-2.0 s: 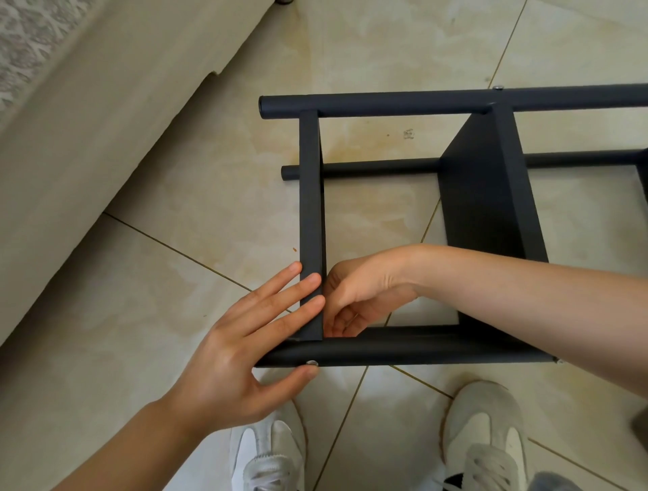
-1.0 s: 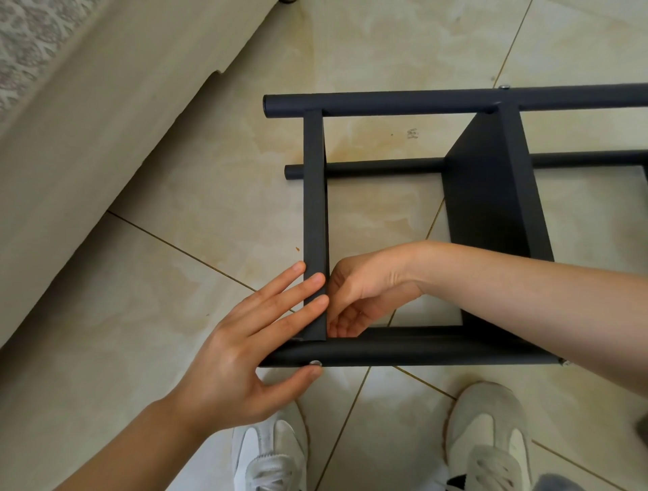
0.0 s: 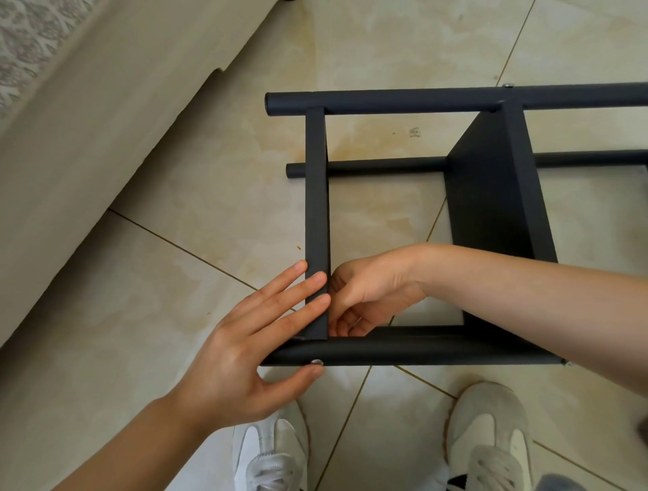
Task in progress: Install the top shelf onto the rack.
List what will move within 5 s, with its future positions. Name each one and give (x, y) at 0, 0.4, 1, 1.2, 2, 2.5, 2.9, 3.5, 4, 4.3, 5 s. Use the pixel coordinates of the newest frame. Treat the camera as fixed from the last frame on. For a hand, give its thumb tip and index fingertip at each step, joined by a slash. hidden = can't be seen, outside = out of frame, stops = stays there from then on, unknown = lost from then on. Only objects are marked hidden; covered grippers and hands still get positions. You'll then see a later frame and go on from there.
black three-tier rack: (499, 211) (499, 211) (500, 211) (500, 212) (498, 212) (511, 222) (533, 227) hidden hidden hidden hidden
left hand: (326, 355)/(325, 292) (325, 355)/(326, 292) (326, 355)/(325, 292) (325, 355)/(324, 292) (320, 354)/(322, 285) (321, 353)/(308, 305) (316, 333)/(298, 275) unknown
right hand: (324, 326)/(316, 335) (323, 326)/(319, 336) (323, 326)/(313, 335) (323, 330)/(313, 339) (324, 321)/(320, 335) (379, 341)/(363, 336) (419, 344)/(386, 318) (558, 222)/(469, 152) unknown

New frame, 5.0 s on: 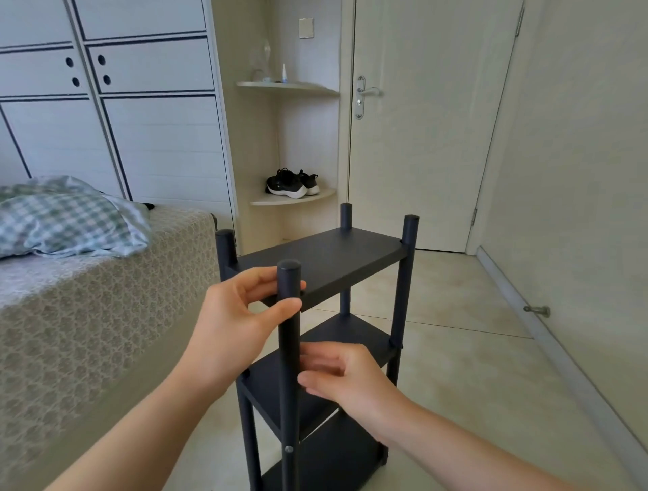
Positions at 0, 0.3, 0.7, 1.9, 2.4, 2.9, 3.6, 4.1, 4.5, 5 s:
black three-tier rack: (317, 359) (315, 367) (311, 372) (345, 357) (353, 357) (355, 366) (399, 382) (413, 382) (409, 381) (398, 381)
left hand: (295, 301)/(297, 276) (290, 306)/(292, 281) (263, 325)/(273, 297) (245, 264)/(242, 232) (258, 256)/(250, 230) (298, 265)/(254, 250) (416, 318)/(436, 336) (437, 313)/(420, 325) (429, 304)/(430, 326) (416, 315)/(419, 324)
right hand: (300, 374)/(289, 347) (349, 325)/(351, 314) (407, 298)/(428, 283) (429, 328)/(437, 309) (411, 354)/(424, 329) (413, 368)/(417, 344) (433, 349)/(421, 350) (425, 347)/(419, 350) (432, 348)/(424, 349) (456, 316)/(466, 288)

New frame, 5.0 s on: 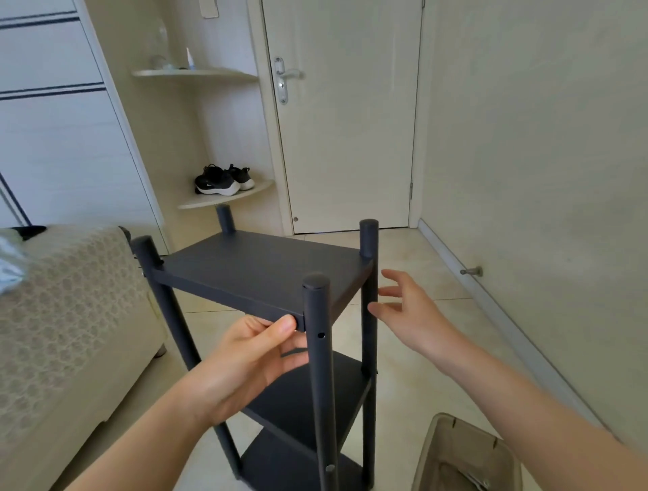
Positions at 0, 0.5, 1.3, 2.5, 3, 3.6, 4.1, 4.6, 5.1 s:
black three-tier rack: (296, 395) (283, 393) (280, 352) (251, 367) (255, 379) (271, 380) (275, 382) (275, 392) (273, 393)
left hand: (306, 317)/(321, 323) (274, 307)/(273, 323) (228, 292)/(216, 258) (190, 312)/(170, 292) (272, 327)/(276, 319) (287, 310)/(301, 312) (290, 310)/(304, 307) stops
right hand: (370, 302)/(380, 270) (359, 301)/(356, 282) (331, 300)/(341, 284) (296, 333)/(307, 319) (289, 344)/(296, 323) (300, 343)/(307, 334) (315, 340)/(317, 328) (379, 402)/(388, 393) (411, 490)/outside

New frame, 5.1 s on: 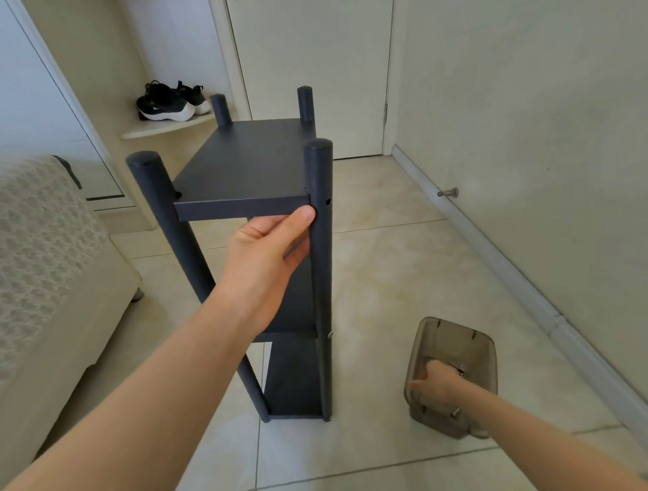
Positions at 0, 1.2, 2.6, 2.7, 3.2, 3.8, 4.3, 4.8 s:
silver bolt: hidden hidden hidden hidden (361, 312) (342, 206) (341, 208) (335, 203)
right hand: (409, 380)/(426, 385) (392, 418)/(388, 419) (389, 405)/(382, 402) (386, 394)/(380, 391) (363, 316)/(364, 310) (347, 224)/(352, 211) (342, 225)/(349, 213) (331, 213)/(337, 204)

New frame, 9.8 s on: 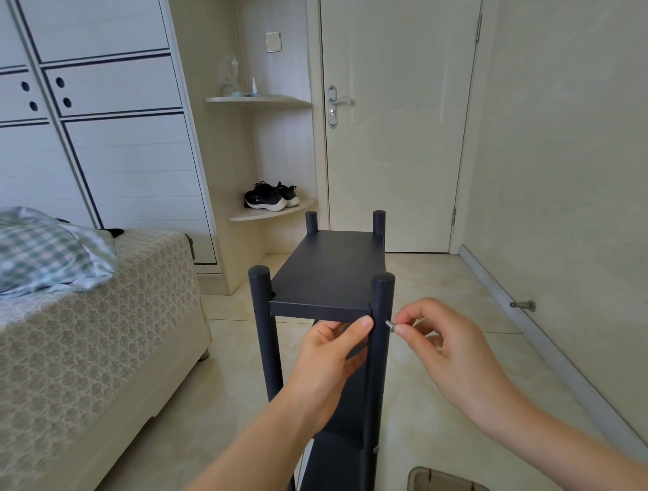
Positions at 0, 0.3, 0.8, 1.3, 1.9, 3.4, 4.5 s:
black three-tier rack: (347, 408) (348, 408) (347, 410) (342, 407) (341, 413) (352, 410) (383, 384)
left hand: (369, 318)/(381, 319) (370, 320)/(380, 322) (369, 322)/(379, 323) (370, 326)/(377, 324) (381, 329)/(356, 298) (379, 321)/(359, 296) (387, 315)/(368, 306)
right hand: (394, 326)/(394, 332) (396, 327)/(396, 333) (396, 325)/(394, 330) (386, 321)/(380, 287) (380, 331)/(368, 299) (443, 452)/(436, 449) outside

